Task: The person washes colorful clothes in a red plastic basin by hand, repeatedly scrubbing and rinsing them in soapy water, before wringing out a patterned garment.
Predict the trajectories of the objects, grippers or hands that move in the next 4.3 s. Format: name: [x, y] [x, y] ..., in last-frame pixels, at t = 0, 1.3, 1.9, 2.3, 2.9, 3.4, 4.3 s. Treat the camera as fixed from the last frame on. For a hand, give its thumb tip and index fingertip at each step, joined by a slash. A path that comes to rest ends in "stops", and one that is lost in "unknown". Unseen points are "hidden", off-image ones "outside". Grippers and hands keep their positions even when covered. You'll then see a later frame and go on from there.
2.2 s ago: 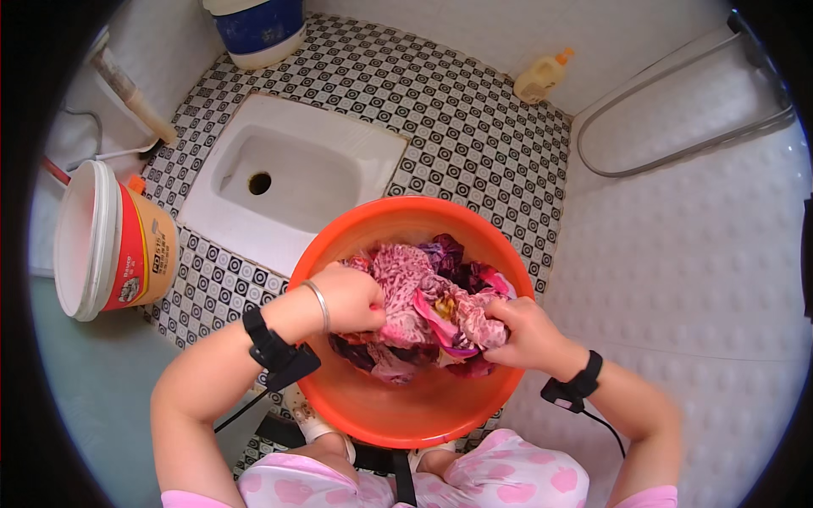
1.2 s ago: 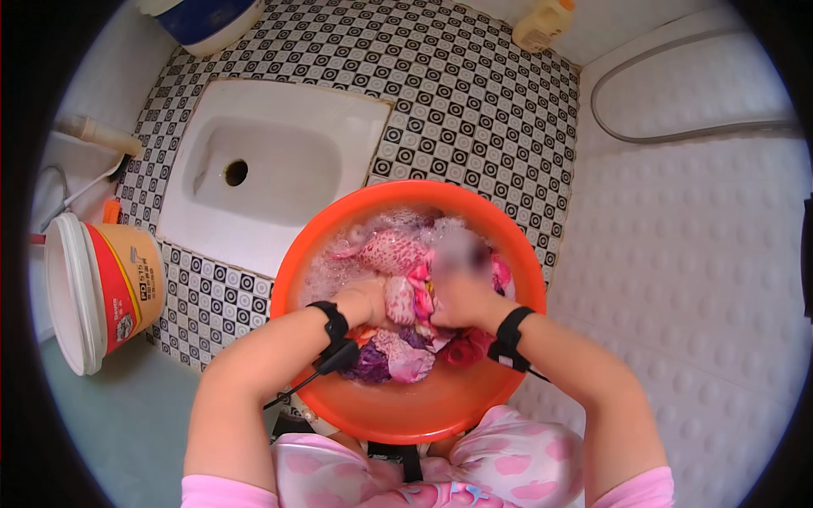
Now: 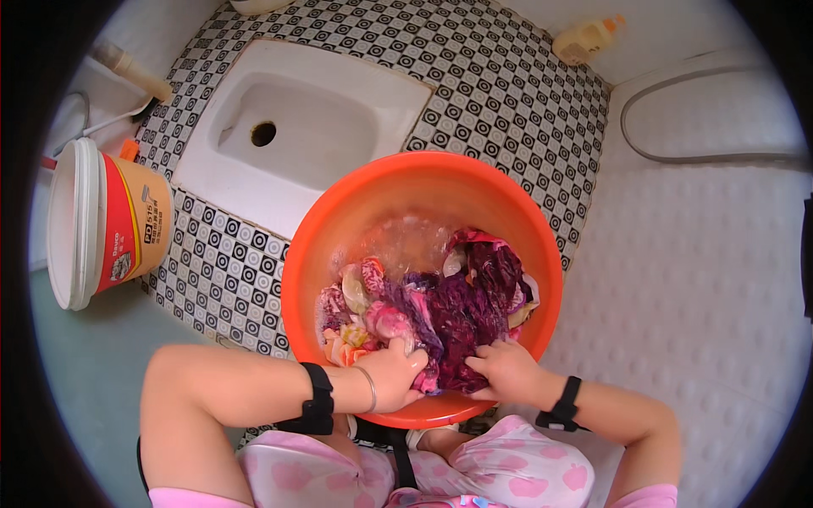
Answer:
colorful patterned wet clothes: [432, 309] [432, 231] [453, 242] [466, 231] [486, 205] [467, 234] [495, 209]
red-orange plastic basin: [422, 290] [445, 225] [446, 221] [449, 221] [447, 223] [454, 223] [474, 226]
left hand: [415, 396]/[417, 363] [346, 221]/[327, 163] [339, 223]/[340, 175] [346, 220]/[345, 178] [346, 206]/[347, 171] [337, 204]/[341, 168] [355, 189]/[373, 147]
right hand: [476, 391]/[472, 363] [472, 198]/[487, 144] [431, 316]/[426, 307] [420, 301]/[423, 294] [558, 173]/[555, 152] [425, 280]/[439, 277] [443, 149]/[454, 150]

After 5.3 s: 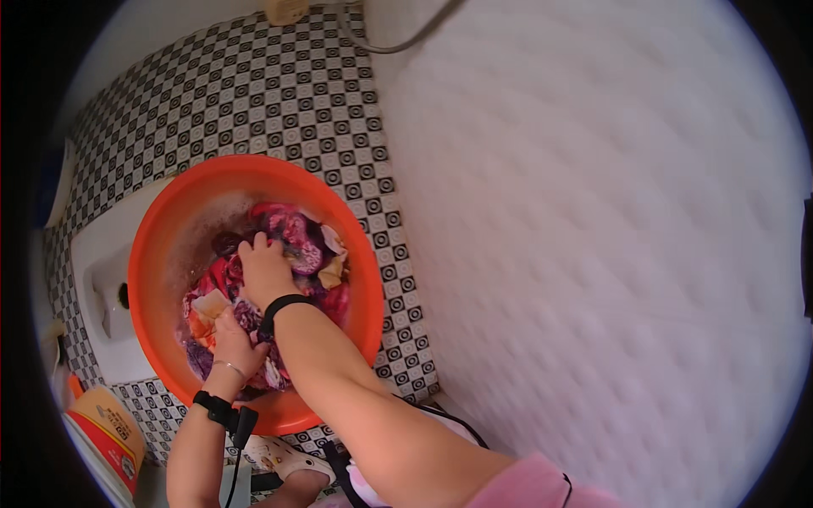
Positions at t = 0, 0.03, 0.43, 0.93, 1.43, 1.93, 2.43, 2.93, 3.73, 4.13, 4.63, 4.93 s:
colorful patterned wet clothes: [269, 286] [269, 287] [260, 295] [269, 327] [269, 310] [274, 314] [269, 342] [288, 343] [284, 349] [229, 349] [301, 355] [308, 355]
left hand: [261, 349]/[228, 309] [262, 345]/[230, 305] [250, 340]/[202, 285] [275, 397]/[277, 371] [281, 367]/[251, 325] [213, 311]/[184, 302] [245, 367]/[231, 350] [297, 378]/[282, 354] [243, 328]/[230, 318] [203, 354]/[200, 347] [300, 394]/[282, 367] [282, 358]/[269, 336]
right hand: [247, 289]/[246, 254] [249, 284]/[250, 249] [249, 283]/[246, 224] [316, 354]/[301, 309] [298, 339]/[287, 310] [271, 249]/[303, 213] [307, 348]/[310, 334] [328, 362]/[329, 350] [274, 313]/[286, 285] [286, 359]/[296, 347] [359, 364]/[344, 354] [335, 333]/[324, 320]

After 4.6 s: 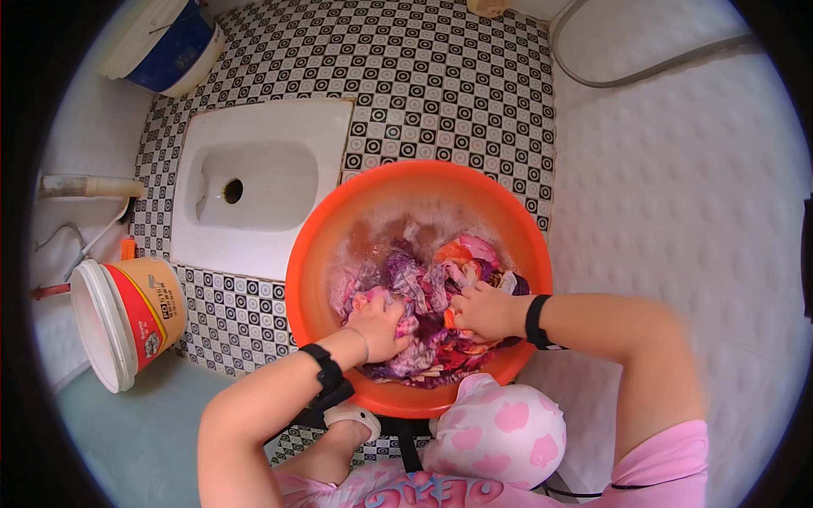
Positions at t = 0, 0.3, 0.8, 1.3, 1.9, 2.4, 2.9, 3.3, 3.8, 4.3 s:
colorful patterned wet clothes: [426, 307] [424, 312] [422, 313] [420, 293] [417, 309] [417, 301] [411, 301] [414, 286] [422, 252] [427, 278]
left hand: [411, 343]/[402, 312] [399, 305]/[393, 280] [397, 294]/[389, 283] [370, 300]/[364, 258] [398, 350]/[379, 313] [393, 308]/[376, 266] [388, 284]/[395, 224] [390, 357]/[400, 315] [414, 280]/[403, 222] [433, 286]/[420, 238]
right hand: [474, 336]/[464, 322] [458, 302]/[451, 286] [450, 298]/[457, 249] [436, 315]/[435, 306] [438, 318]/[432, 313] [451, 297]/[430, 241] [447, 299]/[449, 269] [409, 360]/[416, 345] [436, 244]/[455, 210] [471, 247]/[476, 230]

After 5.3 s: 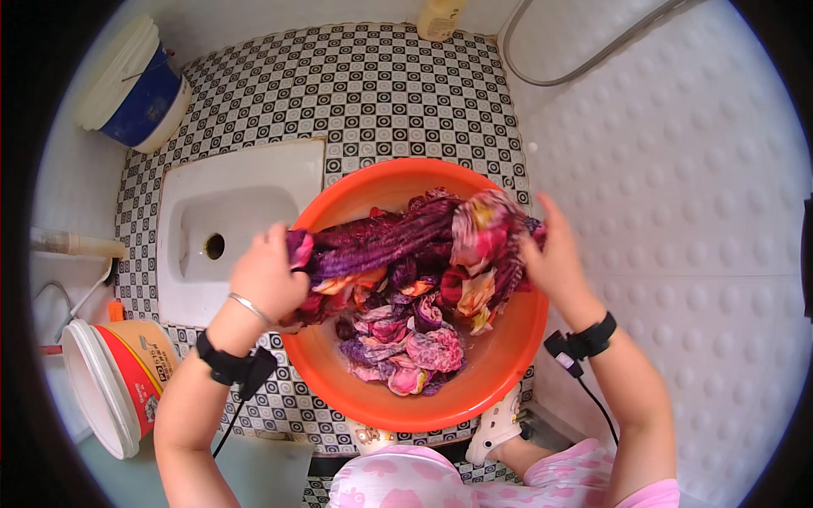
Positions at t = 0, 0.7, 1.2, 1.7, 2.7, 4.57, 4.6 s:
colorful patterned wet clothes: [409, 279] [421, 298] [413, 297] [418, 323] [415, 312] [406, 317] [409, 316]
left hand: [296, 267]/[286, 231] [381, 274]/[366, 245] [399, 274]/[367, 207] [355, 356]/[339, 349] [398, 300]/[401, 265] [396, 270]/[392, 248] [398, 261]/[390, 242]
right hand: [520, 242]/[529, 199] [466, 299]/[466, 260] [447, 288]/[470, 263] [504, 367]/[491, 337] [436, 319]/[426, 281] [432, 284]/[435, 284] [438, 272]/[440, 274]

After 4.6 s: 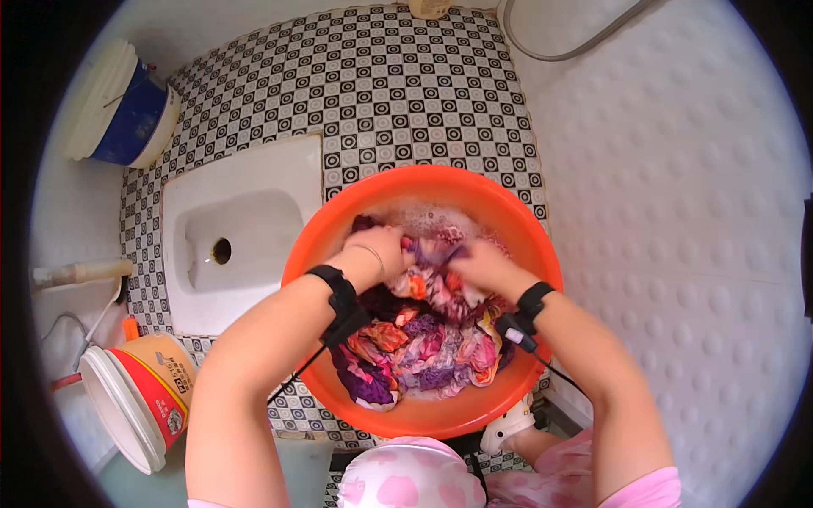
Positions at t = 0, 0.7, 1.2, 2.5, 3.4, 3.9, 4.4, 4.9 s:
colorful patterned wet clothes: [422, 312] [425, 321] [415, 311] [402, 332] [450, 325] [417, 316] stops
left hand: [407, 257]/[398, 237] [378, 329]/[383, 278] [283, 264]/[277, 271] [352, 405]/[359, 367] [451, 294]/[463, 243] [283, 251]/[292, 227] [405, 381]/[415, 319] [406, 330]/[416, 302]
right hand: [449, 265]/[452, 266] [486, 308]/[494, 270] [462, 261]/[488, 232] [439, 332]/[431, 280] [576, 348]/[551, 335] [574, 244]/[550, 212] [449, 343]/[431, 315] [441, 312]/[438, 297]

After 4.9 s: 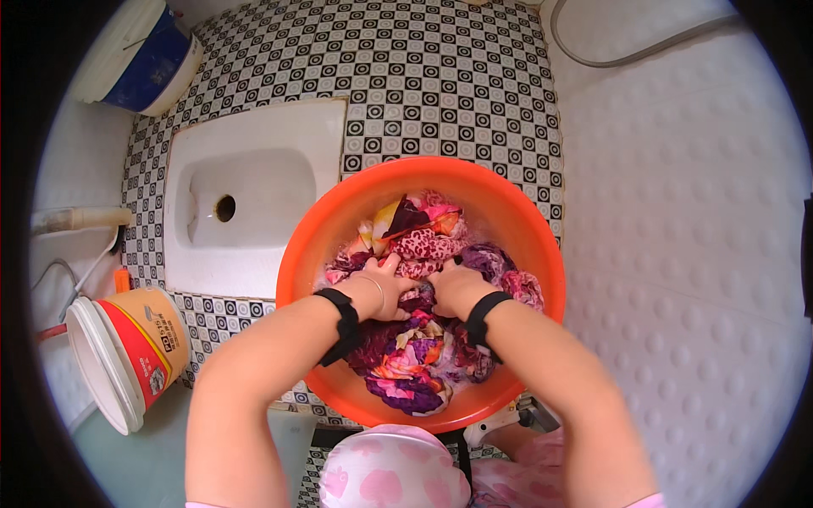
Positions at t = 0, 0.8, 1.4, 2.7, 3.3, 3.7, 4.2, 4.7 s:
colorful patterned wet clothes: [419, 302] [411, 325] [420, 314] [415, 322] [429, 319] [426, 321] [399, 297] [405, 290]
left hand: [402, 311]/[415, 284] [380, 368]/[372, 311] [396, 343]/[383, 288] [392, 338]/[379, 298] [423, 280]/[428, 237] [316, 320]/[323, 286] [376, 370]/[377, 302] [377, 335]/[381, 284]
right hand: [441, 297]/[439, 281] [404, 336]/[385, 318] [384, 253]/[386, 242] [393, 286]/[391, 249] [490, 317]/[490, 273] [559, 305]/[551, 279] [445, 335]/[422, 269] [433, 279]/[421, 267]

